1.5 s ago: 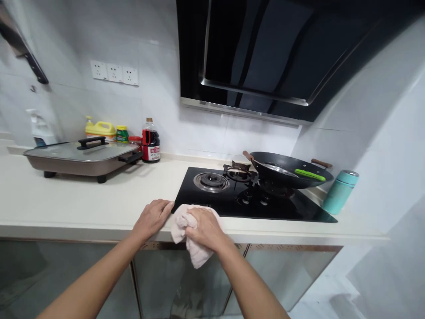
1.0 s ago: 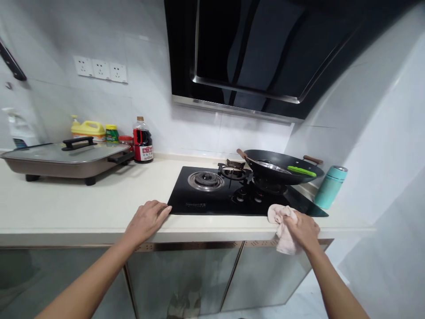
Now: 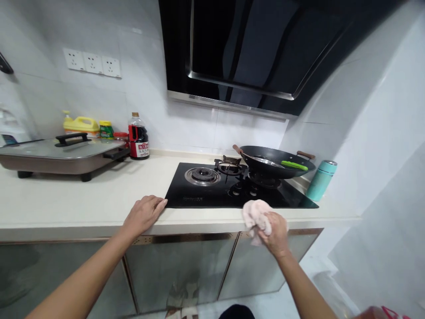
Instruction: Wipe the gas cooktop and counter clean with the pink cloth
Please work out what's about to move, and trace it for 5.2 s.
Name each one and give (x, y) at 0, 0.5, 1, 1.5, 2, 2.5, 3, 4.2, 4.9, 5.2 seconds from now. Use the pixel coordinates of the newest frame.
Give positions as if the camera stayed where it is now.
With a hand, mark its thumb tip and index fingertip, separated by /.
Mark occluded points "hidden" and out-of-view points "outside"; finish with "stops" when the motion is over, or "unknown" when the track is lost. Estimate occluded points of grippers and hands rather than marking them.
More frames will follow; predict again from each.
pink cloth: (259, 220) (252, 223) (202, 231) (211, 231) (200, 230) (93, 239) (224, 230) (131, 236) (200, 230) (146, 234)
left hand: (166, 202)/(166, 206) (168, 202)/(166, 205) (205, 239)/(209, 215) (218, 236)/(219, 218) (200, 240)/(204, 217) (89, 251)/(95, 219) (224, 232)/(224, 219) (132, 245)/(136, 220) (199, 229)/(204, 220) (145, 242)/(154, 219)
right hand: (259, 228)/(262, 215) (244, 223)/(248, 218) (209, 212)/(206, 201) (245, 230)/(243, 213) (247, 229)/(245, 212) (246, 229)/(245, 212) (250, 230)/(245, 212) (246, 230)/(243, 211) (250, 231)/(243, 212) (249, 232)/(243, 212)

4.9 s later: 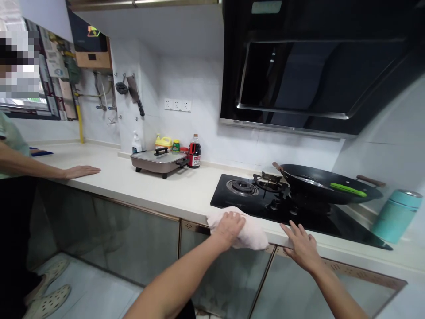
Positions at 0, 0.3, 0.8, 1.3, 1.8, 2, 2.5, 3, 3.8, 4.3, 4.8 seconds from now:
pink cloth: (239, 229) (199, 219) (245, 230) (250, 233) (231, 226) (245, 230) (345, 256) (280, 237) (334, 253) (306, 250) (316, 292)
left hand: (238, 227)/(242, 221) (198, 225)/(205, 209) (247, 226)/(248, 221) (252, 238)/(255, 220) (215, 202)/(216, 203) (214, 199)/(211, 201) (218, 201)/(213, 200) (220, 202)/(215, 198) stops
right hand: (289, 247)/(281, 225) (288, 247)/(282, 226) (285, 248)/(281, 225) (248, 240)/(255, 215) (219, 229)/(225, 213) (237, 234)/(239, 219) (341, 259)/(339, 239) (270, 240)/(269, 224) (328, 257)/(324, 238) (297, 247)/(293, 230) (332, 280)/(329, 266)

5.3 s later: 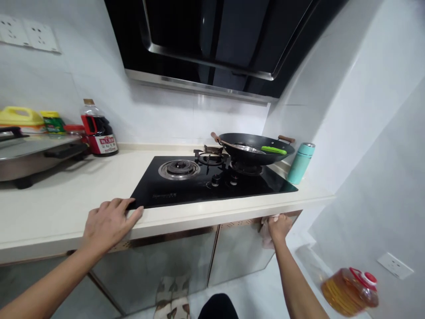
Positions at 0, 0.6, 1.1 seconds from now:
pink cloth: (269, 230) (171, 256) (177, 250)
right hand: (271, 217)/(273, 215) (164, 256)/(161, 239) (178, 251)/(171, 245)

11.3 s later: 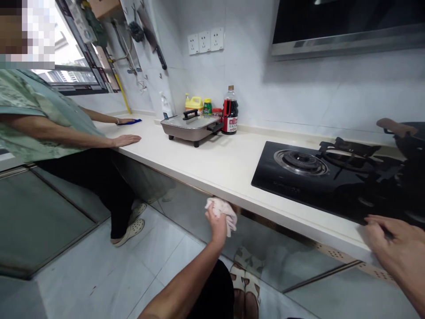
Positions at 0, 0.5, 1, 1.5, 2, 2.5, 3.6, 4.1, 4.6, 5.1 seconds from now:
pink cloth: (222, 214) (188, 192) (244, 224) (351, 283) (361, 308) (292, 239) hidden hidden hidden (333, 288)
left hand: (221, 213)/(212, 203) (184, 188)/(179, 185) unknown
right hand: (373, 223)/(366, 224) (367, 221)/(361, 222) (364, 221)/(358, 220) (388, 243)/(374, 234) (350, 304)/(364, 291) (286, 236)/(278, 225) unknown

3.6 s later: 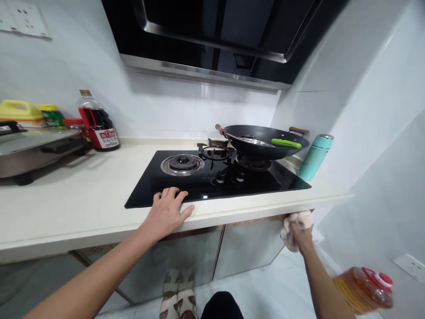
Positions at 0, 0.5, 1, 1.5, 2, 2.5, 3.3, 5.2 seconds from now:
pink cloth: hidden hidden hidden (230, 260) (247, 239) (255, 237) (202, 204) (284, 182)

